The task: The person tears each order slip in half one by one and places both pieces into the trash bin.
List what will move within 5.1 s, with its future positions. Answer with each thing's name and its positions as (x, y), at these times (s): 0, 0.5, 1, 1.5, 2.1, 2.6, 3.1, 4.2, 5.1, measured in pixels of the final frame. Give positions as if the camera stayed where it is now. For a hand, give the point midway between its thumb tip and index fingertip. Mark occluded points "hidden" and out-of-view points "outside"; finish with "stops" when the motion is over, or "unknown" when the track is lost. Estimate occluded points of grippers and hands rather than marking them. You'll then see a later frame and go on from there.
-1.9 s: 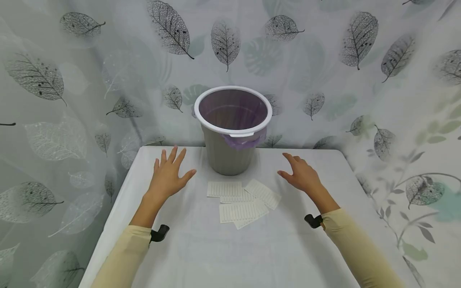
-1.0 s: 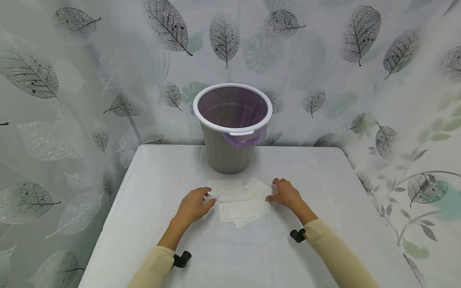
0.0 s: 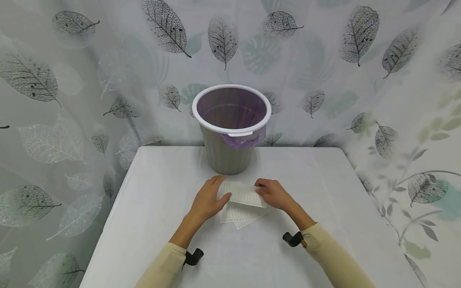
left hand: (231, 186) (237, 193) (240, 194) (241, 194) (238, 192) (234, 190) (233, 189) stops
right hand: (258, 190) (246, 194) (239, 193) (240, 192) (242, 189) (243, 187) (242, 185) (244, 183) (246, 182)

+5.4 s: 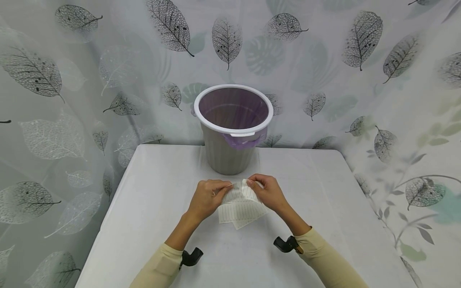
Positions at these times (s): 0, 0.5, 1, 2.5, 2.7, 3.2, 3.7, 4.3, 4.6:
white lined order slip: (241, 194) (241, 193) (242, 193) (252, 122) (250, 112) (244, 110) (242, 126) hidden hidden
half of a white order slip: hidden hidden hidden (221, 114) (224, 108) (226, 106) hidden hidden hidden
left hand: (234, 187) (233, 187) (233, 186) (221, 105) (224, 100) (228, 99) (228, 104) (220, 119) (220, 136)
right hand: (248, 183) (248, 183) (250, 182) (254, 110) (252, 100) (244, 99) (245, 103) (249, 125) (246, 144)

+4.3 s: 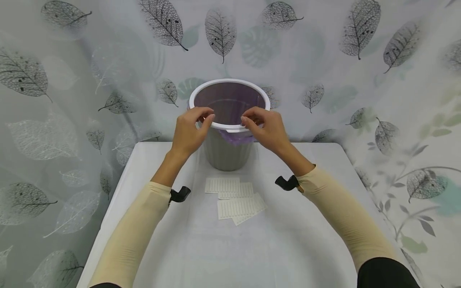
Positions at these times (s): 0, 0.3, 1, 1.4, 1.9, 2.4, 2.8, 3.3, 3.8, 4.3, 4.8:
white lined order slip: (222, 185) (222, 185) (222, 185) (222, 185) (221, 184) (222, 185) (223, 186) (224, 183) (224, 182) (228, 180) (230, 178)
left hand: (215, 114) (215, 131) (218, 163) (217, 177) (216, 184) (218, 182) (220, 181) (221, 177) (227, 175) (231, 172) (233, 170)
right hand: (244, 119) (243, 138) (235, 169) (231, 181) (231, 185) (233, 185) (231, 181) (229, 175) (229, 172) (233, 169) (234, 167)

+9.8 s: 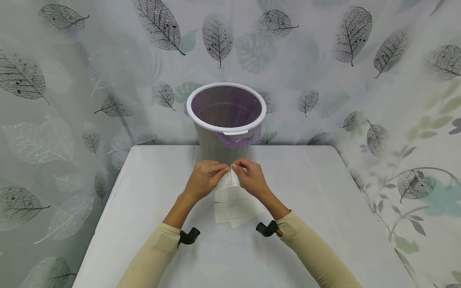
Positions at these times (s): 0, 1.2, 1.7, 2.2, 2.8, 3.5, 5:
white lined order slip: (229, 178) (229, 176) (230, 175) (229, 174) (230, 174) (248, 159) (235, 114)
half of a white order slip: hidden hidden hidden hidden hidden (211, 162) (216, 119)
left hand: (230, 170) (226, 167) (226, 166) (226, 166) (223, 166) (215, 149) (215, 102)
right hand: (234, 167) (233, 164) (235, 164) (237, 163) (239, 163) (248, 147) (236, 101)

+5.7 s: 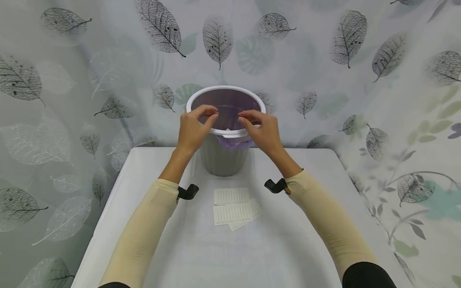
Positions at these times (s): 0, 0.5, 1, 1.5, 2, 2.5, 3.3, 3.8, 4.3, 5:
left hand: (219, 113) (227, 151) (228, 175) (225, 188) (226, 191) (227, 192) (229, 191) (230, 190) (231, 186) (234, 183)
right hand: (241, 117) (240, 154) (238, 177) (239, 191) (240, 193) (239, 194) (241, 194) (238, 188) (236, 185) (234, 181)

